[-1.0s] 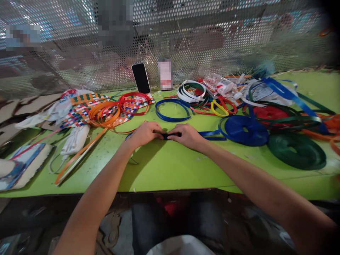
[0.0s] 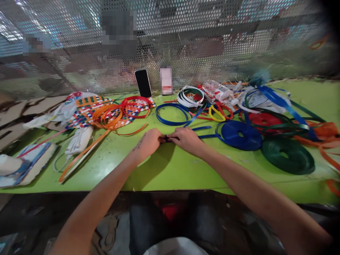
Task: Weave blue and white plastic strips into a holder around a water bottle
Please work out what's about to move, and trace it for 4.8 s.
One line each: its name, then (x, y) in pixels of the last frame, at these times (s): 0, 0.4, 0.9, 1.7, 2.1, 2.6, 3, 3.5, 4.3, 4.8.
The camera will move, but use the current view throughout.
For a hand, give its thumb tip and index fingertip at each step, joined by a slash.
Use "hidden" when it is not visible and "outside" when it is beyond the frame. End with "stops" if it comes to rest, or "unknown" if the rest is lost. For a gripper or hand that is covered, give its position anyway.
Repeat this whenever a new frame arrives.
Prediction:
bunch of long blue plastic strips: (166, 139) (168, 142) (173, 137) (176, 140) stops
loose coil of blue plastic strips: (173, 114) (173, 114) (173, 114) (142, 98) (131, 92) (119, 115) stops
left hand: (164, 140)/(167, 141) (169, 142)/(170, 141) (177, 143)/(180, 141) unknown
right hand: (170, 138)/(167, 138) (173, 137)/(174, 135) (179, 137)/(179, 122) (178, 138)/(180, 127) (177, 137)/(179, 127) (177, 138)/(177, 120) (178, 138)/(172, 121) (176, 139)/(174, 123) (176, 139)/(175, 125) (176, 138)/(174, 127)

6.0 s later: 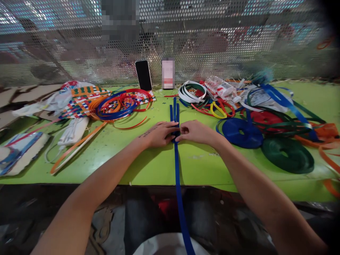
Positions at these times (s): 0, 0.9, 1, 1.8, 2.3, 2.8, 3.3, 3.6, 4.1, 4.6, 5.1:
right hand: (175, 139)/(184, 136) (178, 143)/(184, 141) (178, 143)/(185, 141) (178, 143)/(186, 137) (178, 144)/(186, 139) (177, 145)/(186, 142) (173, 145)/(182, 144) (174, 145)/(181, 142) (176, 133)/(187, 138) (177, 132)/(185, 132) (210, 111)/(213, 109)

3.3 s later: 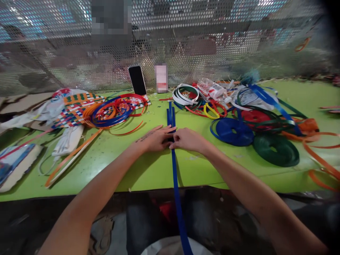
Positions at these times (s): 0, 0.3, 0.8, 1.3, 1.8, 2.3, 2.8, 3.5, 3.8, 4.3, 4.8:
white plastic strip: hidden hidden hidden hidden hidden hidden (186, 95) (190, 63) (232, 78) (237, 122) (225, 139)
right hand: (170, 148)/(179, 147) (171, 148)/(178, 145) (172, 136)/(184, 140) (174, 135)/(181, 135) (203, 114)/(206, 111) (196, 116)/(195, 114) (197, 107)/(192, 103) (202, 70)/(203, 64) (233, 84)/(226, 64) (201, 108)/(195, 110) (189, 120)/(185, 121)

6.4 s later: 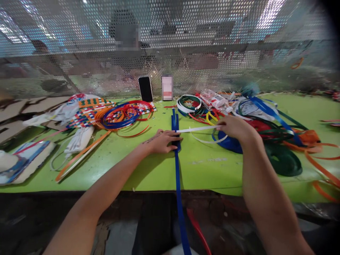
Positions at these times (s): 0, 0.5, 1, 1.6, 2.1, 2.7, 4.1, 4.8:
white plastic strip: (225, 129) (216, 133) (209, 134) (200, 134) (196, 133) (189, 134) (180, 136) (178, 134)
left hand: (176, 147)/(182, 139) (175, 147)/(182, 140) (176, 147)/(183, 141) (176, 148)/(183, 140) (176, 148)/(182, 139) (176, 147)/(184, 139) (175, 147)/(176, 136) (176, 147)/(176, 138)
right hand: (218, 129)/(214, 128) (201, 129)/(205, 130) (193, 132)/(198, 133) (190, 133)/(194, 135) (188, 133)/(191, 134) (193, 135)/(192, 133) (183, 136)/(185, 138) (206, 124)/(206, 126)

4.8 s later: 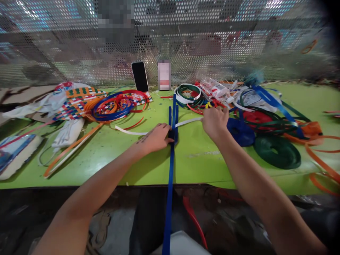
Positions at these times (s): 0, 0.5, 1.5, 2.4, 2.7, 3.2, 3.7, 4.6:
white plastic strip: (175, 126) (177, 124) (177, 131) (177, 134) (177, 135) (179, 137) (178, 138) (176, 141)
left hand: (172, 140)/(172, 131) (172, 139)/(173, 132) (172, 139)/(173, 128) (172, 140)/(172, 132) (172, 140)/(172, 133) (173, 138)/(173, 139) (172, 144)/(175, 140) (172, 145)/(173, 144)
right hand: (204, 115)/(204, 117) (192, 118)/(183, 118) (179, 131)/(177, 131) (179, 134)/(178, 135) (179, 136)/(177, 136) (176, 145)/(177, 137) (176, 144)/(176, 139) (176, 143)/(178, 142)

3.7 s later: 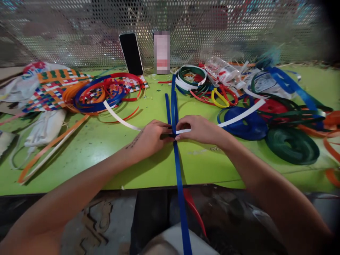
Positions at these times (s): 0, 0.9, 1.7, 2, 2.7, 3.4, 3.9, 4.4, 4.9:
right hand: (177, 138)/(178, 133) (178, 137)/(179, 136) (179, 136)/(179, 138) (178, 135)/(174, 123) (179, 134)/(173, 121) (178, 135)/(171, 126) (178, 134)/(171, 125) (179, 135)/(176, 128) (178, 134)/(175, 120)

